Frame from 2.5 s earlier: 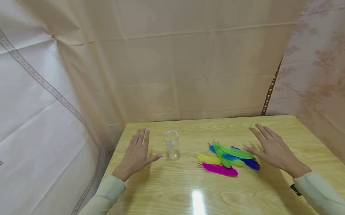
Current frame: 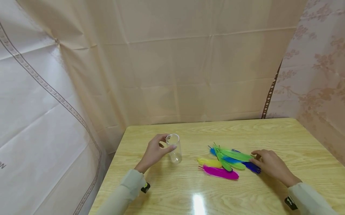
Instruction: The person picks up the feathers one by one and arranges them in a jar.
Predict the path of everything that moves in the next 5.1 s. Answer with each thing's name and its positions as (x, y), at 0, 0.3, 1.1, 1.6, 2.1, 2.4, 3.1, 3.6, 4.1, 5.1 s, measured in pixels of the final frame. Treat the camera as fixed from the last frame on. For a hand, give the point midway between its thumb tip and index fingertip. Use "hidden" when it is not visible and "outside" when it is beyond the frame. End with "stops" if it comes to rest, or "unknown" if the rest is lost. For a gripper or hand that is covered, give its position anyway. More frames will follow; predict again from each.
light green feather: (236, 156) (236, 156) (237, 155) (237, 153) (235, 150) (234, 147) (229, 142) (223, 139) (219, 136) (208, 131)
right hand: (250, 158) (249, 159) (251, 157) (252, 152) (250, 148) (250, 145) (245, 140) (239, 137) (235, 134) (224, 128)

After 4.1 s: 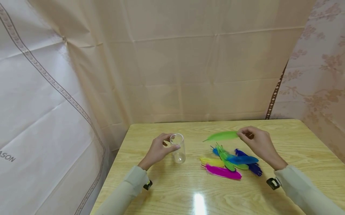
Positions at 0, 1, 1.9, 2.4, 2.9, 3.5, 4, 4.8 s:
light green feather: (222, 136) (211, 131) (201, 129) (196, 129) (190, 131) (184, 133) (179, 137) (177, 142)
right hand: (238, 134) (228, 128) (217, 125) (211, 125) (204, 126) (197, 127) (188, 130) (178, 134)

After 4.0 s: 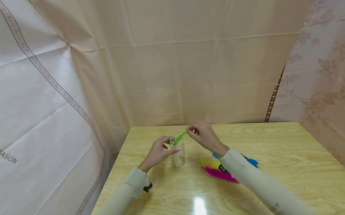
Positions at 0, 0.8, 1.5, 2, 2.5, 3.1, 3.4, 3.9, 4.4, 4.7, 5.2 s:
light green feather: (179, 139) (177, 144) (180, 149) stops
right hand: (188, 132) (178, 136) (177, 136) (190, 133) (206, 134) (222, 139) (229, 142) (239, 146) (244, 150) (248, 153) (252, 157)

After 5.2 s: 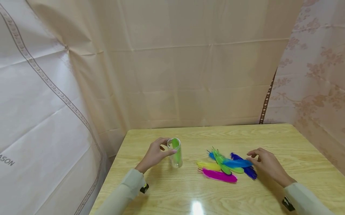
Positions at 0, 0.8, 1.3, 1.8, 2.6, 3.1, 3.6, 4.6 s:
sky blue feather: (237, 163) (234, 161) (236, 163) (237, 163) (235, 157) (231, 153) (229, 150) (220, 144)
right hand: (247, 157) (246, 161) (248, 164) (249, 163) (250, 157) (248, 153) (246, 151) (238, 145)

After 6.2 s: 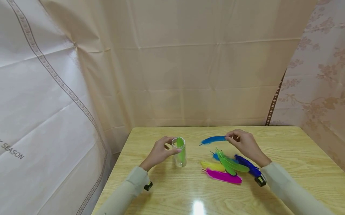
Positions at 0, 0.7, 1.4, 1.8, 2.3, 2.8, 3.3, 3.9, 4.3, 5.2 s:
sky blue feather: (213, 139) (208, 137) (199, 137) (196, 136) (191, 137) (187, 136) (184, 138) (181, 142) (179, 145) (180, 153)
right hand: (226, 138) (220, 136) (212, 134) (208, 134) (203, 133) (200, 131) (195, 133) (187, 138) (184, 140) (181, 141)

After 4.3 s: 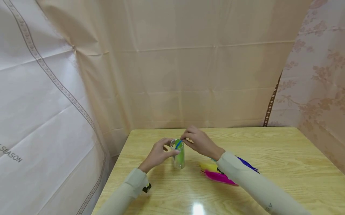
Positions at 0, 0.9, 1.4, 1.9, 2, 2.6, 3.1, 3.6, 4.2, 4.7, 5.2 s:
sky blue feather: (178, 146) (179, 154) stops
right hand: (182, 141) (180, 142) (195, 140) (212, 144) (214, 144) (229, 152) (237, 160) (239, 165) (241, 169) (243, 172) (244, 168)

